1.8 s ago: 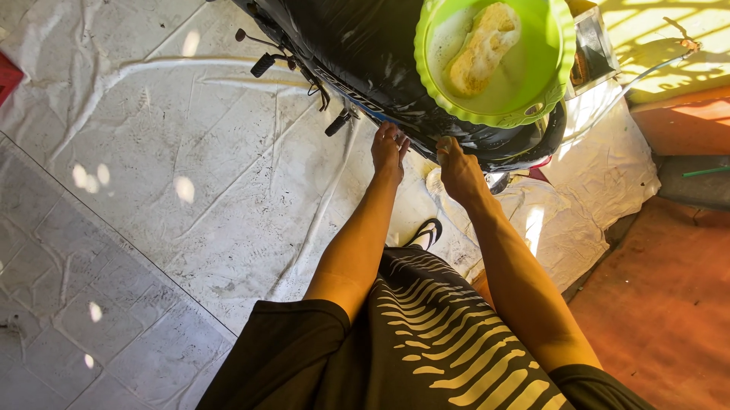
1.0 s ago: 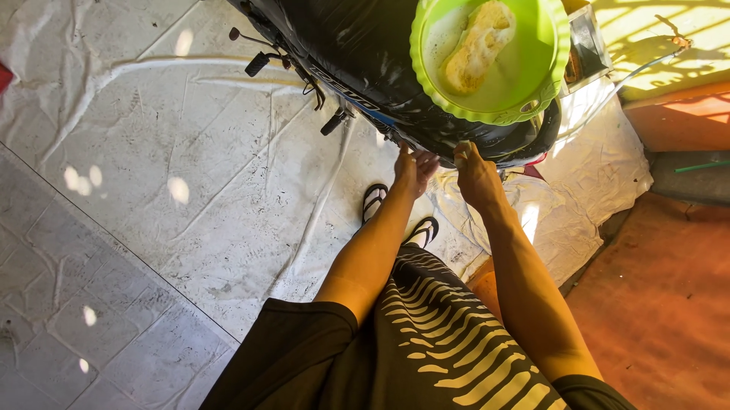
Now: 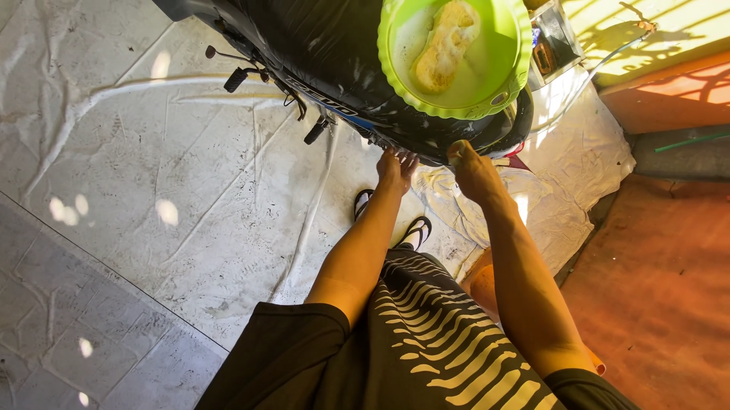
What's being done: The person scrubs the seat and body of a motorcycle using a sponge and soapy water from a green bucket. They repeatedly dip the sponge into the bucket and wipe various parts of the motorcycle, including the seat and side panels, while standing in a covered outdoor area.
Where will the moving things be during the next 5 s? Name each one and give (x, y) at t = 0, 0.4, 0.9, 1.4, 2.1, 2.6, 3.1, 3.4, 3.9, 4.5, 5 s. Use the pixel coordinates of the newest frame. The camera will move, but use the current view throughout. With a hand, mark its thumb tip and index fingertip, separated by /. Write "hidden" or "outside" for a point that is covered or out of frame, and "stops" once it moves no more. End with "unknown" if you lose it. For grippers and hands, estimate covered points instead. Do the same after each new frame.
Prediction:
pale green water hose: (552, 120) (552, 121) (555, 118) (554, 96) (547, 92) (545, 88) (539, 78) (535, 77) (536, 84) (546, 94) (551, 108)
left hand: (386, 145)/(398, 146) (385, 136)/(394, 138) (375, 125)/(391, 142) (362, 120)/(363, 129) (350, 99)/(351, 103) (326, 95)/(324, 93) (326, 98)/(330, 96) (314, 95)/(323, 92) (362, 126)/(370, 130) (363, 122)/(382, 133) (368, 124)/(379, 128)
right hand: (454, 162)/(448, 152) (427, 159)/(432, 148) (397, 139)/(395, 129) (366, 145)/(363, 132) (375, 111)/(375, 96) (373, 101)/(374, 84) (352, 89)/(352, 70) (338, 91)/(335, 73) (374, 104)/(376, 85) (411, 142)/(412, 126) (400, 149)/(402, 133)

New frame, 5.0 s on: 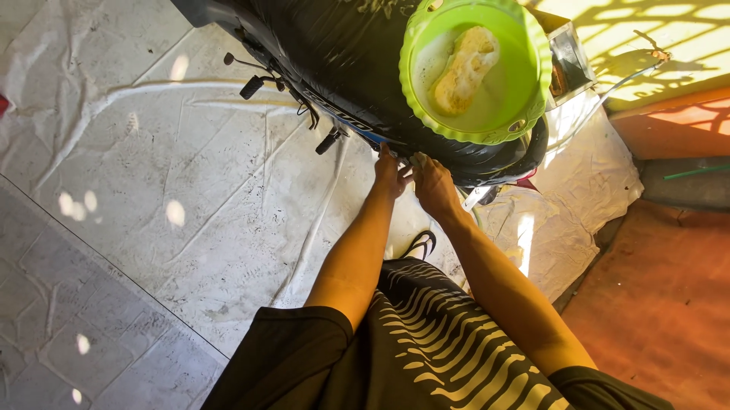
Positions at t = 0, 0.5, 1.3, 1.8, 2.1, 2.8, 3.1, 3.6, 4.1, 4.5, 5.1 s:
pale green water hose: (566, 139) (565, 122) (551, 114) (553, 118) (558, 125) (572, 164) (570, 169) (590, 176) (610, 182) (601, 170) (581, 143)
left hand: (381, 141)/(391, 145) (336, 119)/(321, 101) (339, 138)/(342, 133) (344, 125)/(350, 115) (340, 116)/(329, 109) (406, 141)/(410, 150) (442, 169)/(442, 173) (469, 175)/(473, 182) (442, 178)/(451, 178) (457, 172)/(462, 174) (440, 160)/(441, 167)
right hand: (413, 169)/(415, 154) (389, 156)/(387, 141) (338, 122)/(334, 114) (352, 126)/(350, 118) (371, 134)/(368, 129) (430, 178)/(432, 169) (457, 183)/(457, 175) (516, 192)/(517, 179) (516, 204)/(513, 191) (561, 174)/(555, 163) (557, 168)/(552, 159)

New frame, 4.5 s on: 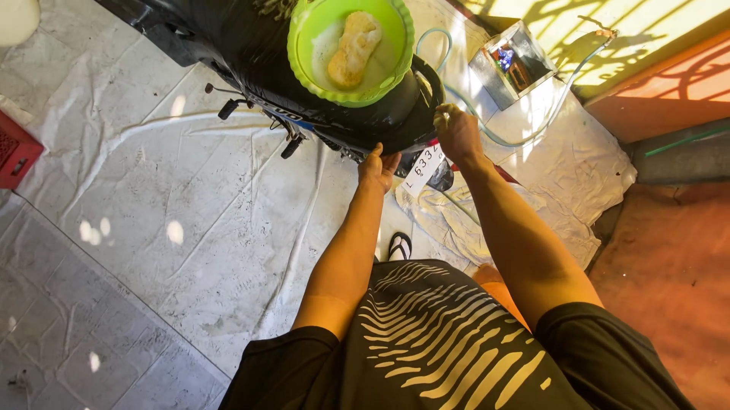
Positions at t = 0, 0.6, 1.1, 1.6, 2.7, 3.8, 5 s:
pale green water hose: (470, 108) (448, 87) (440, 99) (445, 88) (547, 11) outside outside
left hand: (377, 143)/(384, 146) (354, 130)/(363, 141) (348, 131)/(365, 143) (400, 155)/(403, 158) (529, 42)/(516, 39) (440, 33)/(415, 23) (397, 3)/outside
right hand: (435, 117)/(432, 109) (432, 112)/(432, 108) (383, 137)/(385, 126) (446, 98)/(451, 102) outside outside outside

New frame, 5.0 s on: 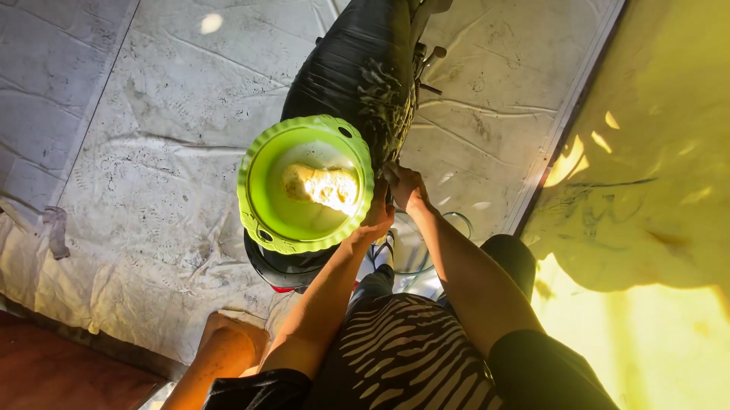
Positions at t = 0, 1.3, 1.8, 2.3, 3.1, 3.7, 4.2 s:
pale green water hose: (462, 219) (484, 191) (483, 243) (491, 188) (487, 234) (497, 183) (503, 178)
left hand: (389, 206)/(388, 177) (424, 130)/(412, 135) (400, 205)/(387, 214) (377, 217)/(370, 224) (419, 141)/(411, 143) (438, 91)/(424, 100) (419, 118)/(417, 130)
right hand: (385, 171)/(383, 165) (426, 121)/(418, 122) (409, 169)/(397, 169) (402, 170)/(396, 174) (413, 135)/(407, 137) (438, 65)/(432, 69) (433, 80)/(424, 83)

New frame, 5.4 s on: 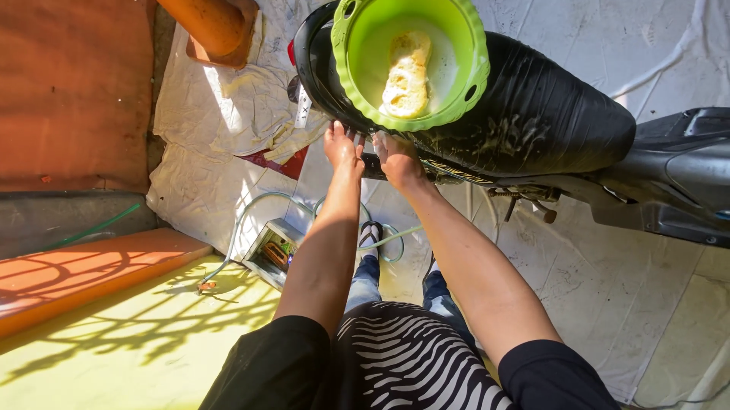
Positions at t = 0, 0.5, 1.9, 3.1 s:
pale green water hose: (371, 245) (364, 251) (392, 261) (396, 258)
left hand: (335, 122)/(330, 120) (437, 153)/(429, 158) (474, 197)/(469, 184) (443, 167)/(438, 164)
right hand: (374, 142)/(372, 137) (489, 162)/(488, 155) (516, 184)/(513, 178) (496, 187)/(491, 180)

